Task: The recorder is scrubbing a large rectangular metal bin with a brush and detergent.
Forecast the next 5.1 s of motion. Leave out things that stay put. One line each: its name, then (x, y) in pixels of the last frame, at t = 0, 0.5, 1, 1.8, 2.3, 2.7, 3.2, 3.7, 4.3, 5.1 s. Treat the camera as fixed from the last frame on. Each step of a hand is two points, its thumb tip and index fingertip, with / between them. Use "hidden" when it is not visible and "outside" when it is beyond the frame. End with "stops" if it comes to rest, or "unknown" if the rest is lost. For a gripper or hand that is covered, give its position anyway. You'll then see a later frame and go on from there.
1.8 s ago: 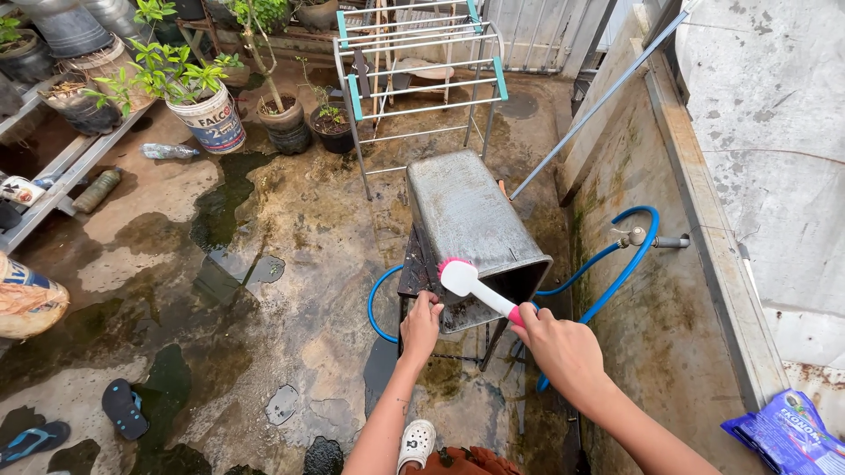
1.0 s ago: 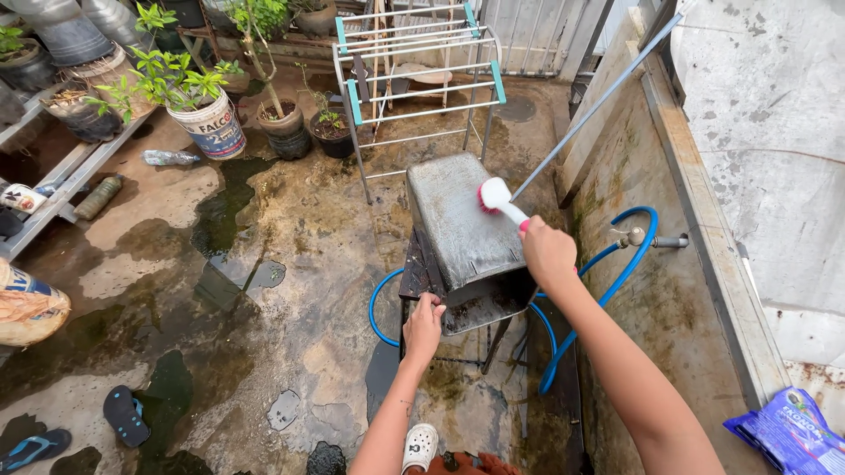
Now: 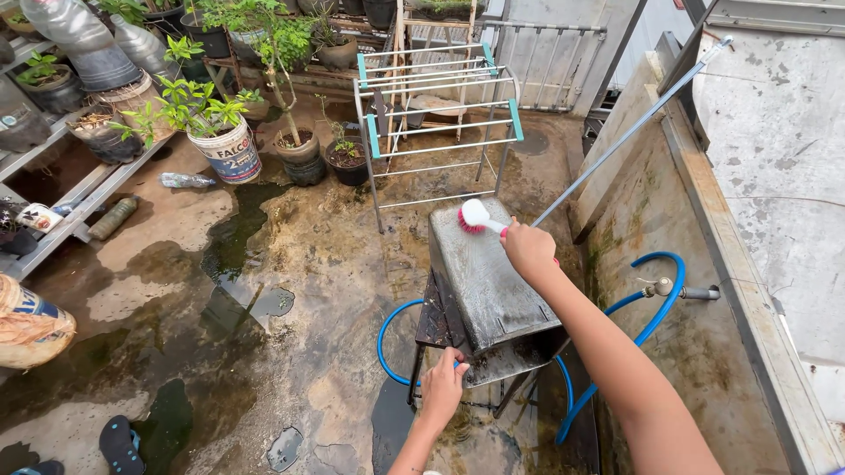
pink and white scrub brush: (494, 226) (474, 208) (469, 204) (447, 210) (456, 221) (472, 222) (461, 204) (475, 210) (518, 242) (477, 207)
right hand: (497, 243)/(515, 241) (478, 226)/(496, 220) (469, 218)/(487, 214) (451, 226)/(465, 220) (473, 223)/(476, 223) (476, 230)/(494, 223) (466, 218)/(482, 215) (495, 229)/(497, 225) (540, 252)/(542, 240) (493, 226)/(495, 216)

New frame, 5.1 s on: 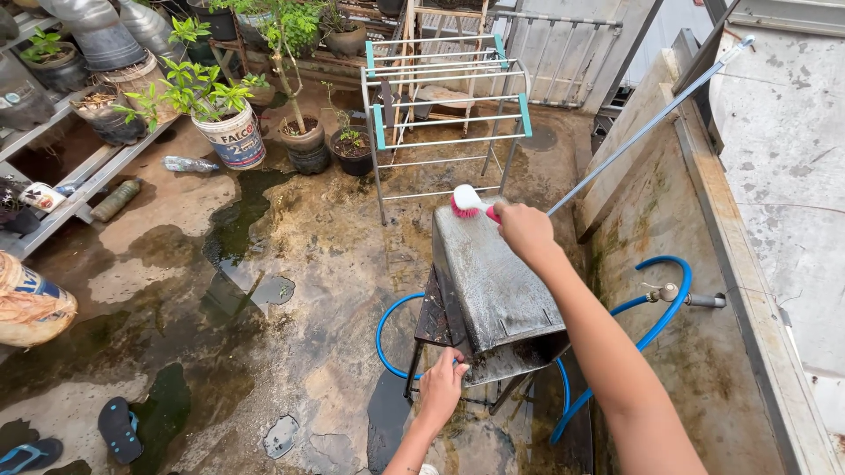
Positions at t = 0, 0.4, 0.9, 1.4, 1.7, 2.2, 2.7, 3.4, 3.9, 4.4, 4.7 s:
pink and white scrub brush: (483, 207) (511, 248) (485, 220) (500, 202) (533, 245) (518, 204) (569, 236) (603, 291) (624, 328) (593, 393) (599, 383)
right hand: (500, 227)/(502, 217) (531, 260)/(529, 249) (503, 238)/(502, 229) (517, 226)/(518, 212) (560, 266)/(555, 252) (533, 222)/(537, 211) (592, 255)/(592, 242) (642, 332)/(635, 302) (661, 385)/(659, 348) (594, 450)/(612, 427) (584, 442)/(608, 422)

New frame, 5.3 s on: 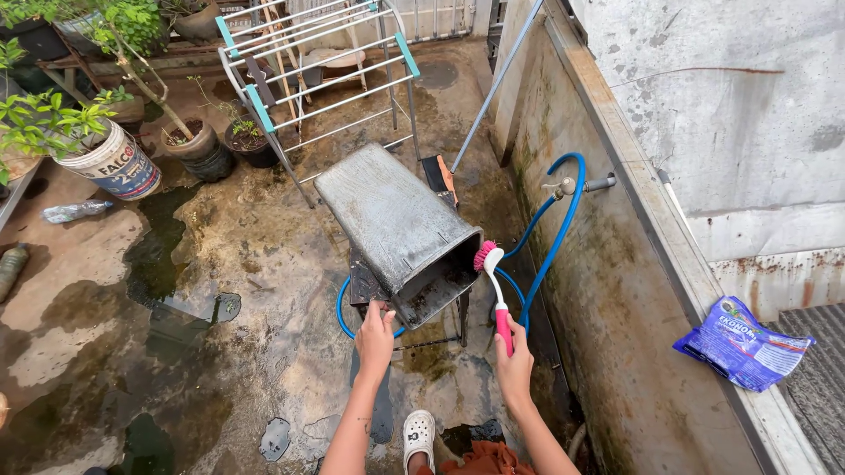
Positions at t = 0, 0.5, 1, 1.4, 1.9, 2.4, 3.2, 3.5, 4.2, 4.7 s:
pink and white scrub brush: (498, 290) (503, 285) (499, 285) (476, 272) (485, 272) (477, 276) (487, 274) (466, 289) (414, 273) (416, 298)
right hand: (498, 335)/(509, 316) (502, 326)/(512, 309) (496, 326)/(507, 309) (484, 326)/(496, 306) (498, 327)/(506, 305) (494, 331)/(498, 307) (505, 327)/(511, 304) (490, 345)/(492, 321) (452, 318)/(437, 288) (474, 344)/(442, 308)

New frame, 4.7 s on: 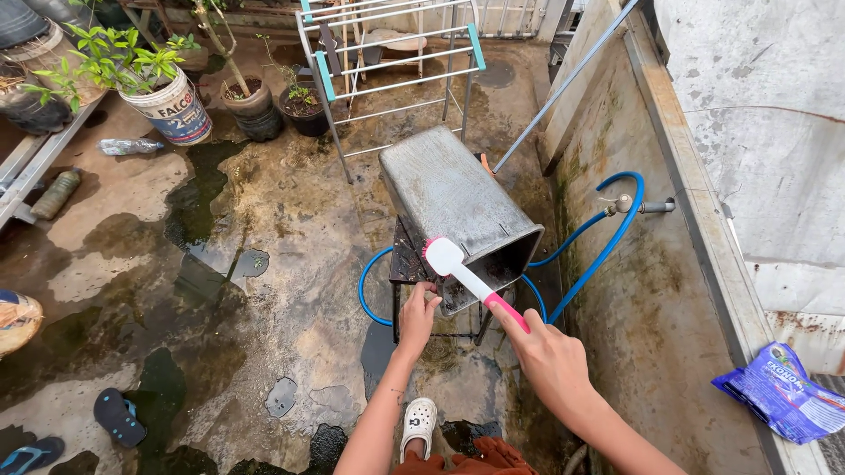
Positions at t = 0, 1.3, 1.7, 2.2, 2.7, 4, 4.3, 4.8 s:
pink and white scrub brush: (473, 284) (470, 330) (471, 333) (462, 337) (463, 333) (465, 318) (476, 318) (463, 320)
left hand: (440, 297)/(432, 290) (403, 250)/(413, 236) (399, 254)/(411, 236) (386, 262)/(396, 245) (393, 271)/(398, 253) (403, 291)/(406, 276) (419, 297)/(418, 283) (415, 297)/(417, 284)
right hand: (523, 340)/(499, 298) (497, 375)/(496, 353) (500, 379)/(497, 356) (494, 381)/(488, 357) (492, 374)/(486, 351) (488, 364)/(490, 342) (497, 365)/(501, 341) (489, 367)/(490, 345)

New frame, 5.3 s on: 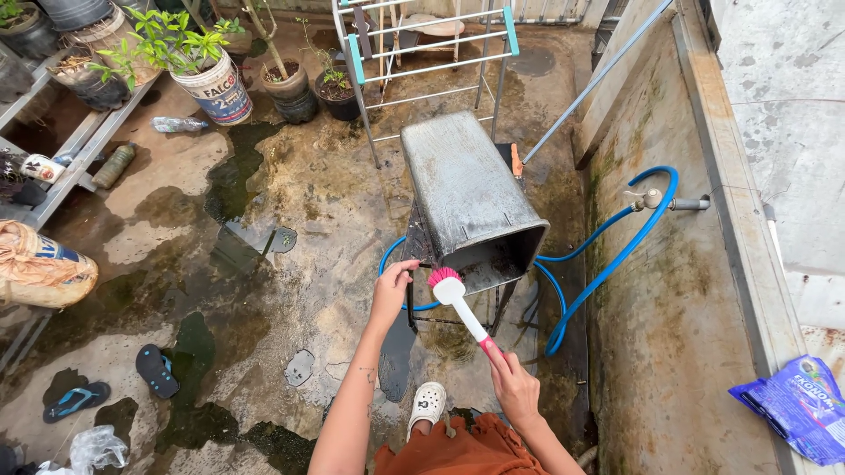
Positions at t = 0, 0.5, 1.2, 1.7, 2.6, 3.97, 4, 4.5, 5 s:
pink and white scrub brush: (469, 318) (470, 313) (513, 287) (513, 289) (494, 162) (470, 237) (472, 244) (470, 231) (458, 153)
large rectangular metal bin: (470, 202) (470, 202) (467, 203) (467, 203) (458, 200) (454, 204) stops
left hand: (406, 271)/(416, 259) (416, 272)/(420, 258) (431, 275)/(423, 270) (430, 275)/(422, 271) (433, 277)/(425, 275) stops
right hand: (494, 362)/(491, 340) (493, 359)/(494, 337) (517, 338)/(525, 316) (525, 342)/(531, 318) (514, 195)/(513, 170) (508, 264)/(492, 237) (511, 272)/(494, 244) (510, 265)/(494, 237) (476, 180)/(472, 159)

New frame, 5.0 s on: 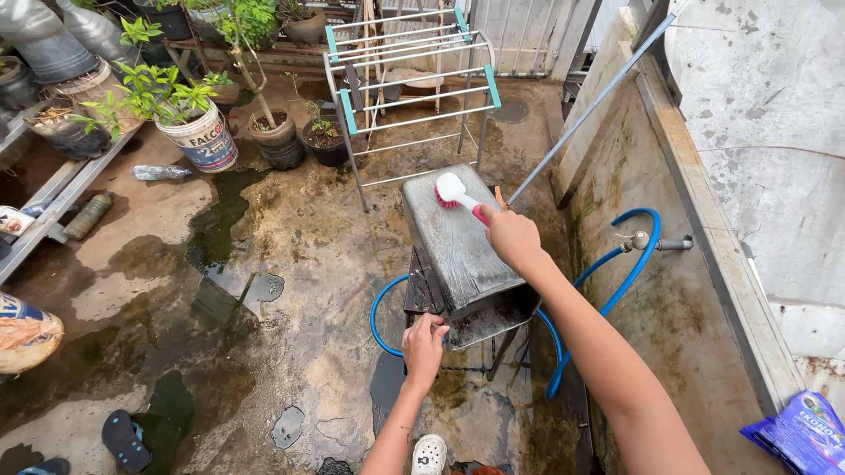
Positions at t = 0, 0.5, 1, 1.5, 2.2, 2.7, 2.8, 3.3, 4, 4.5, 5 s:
pink and white scrub brush: (469, 202) (444, 188) (463, 247) (429, 212) (421, 235) (436, 170) (460, 167) (485, 176) (552, 228) (584, 267) (561, 335)
right hand: (487, 228)/(483, 208) (469, 201)/(461, 193) (487, 255)/(480, 248) (444, 211)/(442, 213) (436, 231)/(440, 230) (444, 173)/(450, 175) (473, 170)/(474, 172) (505, 194)/(500, 180) (578, 260)/(576, 236) (615, 307)/(611, 280) (547, 383)/(563, 366)

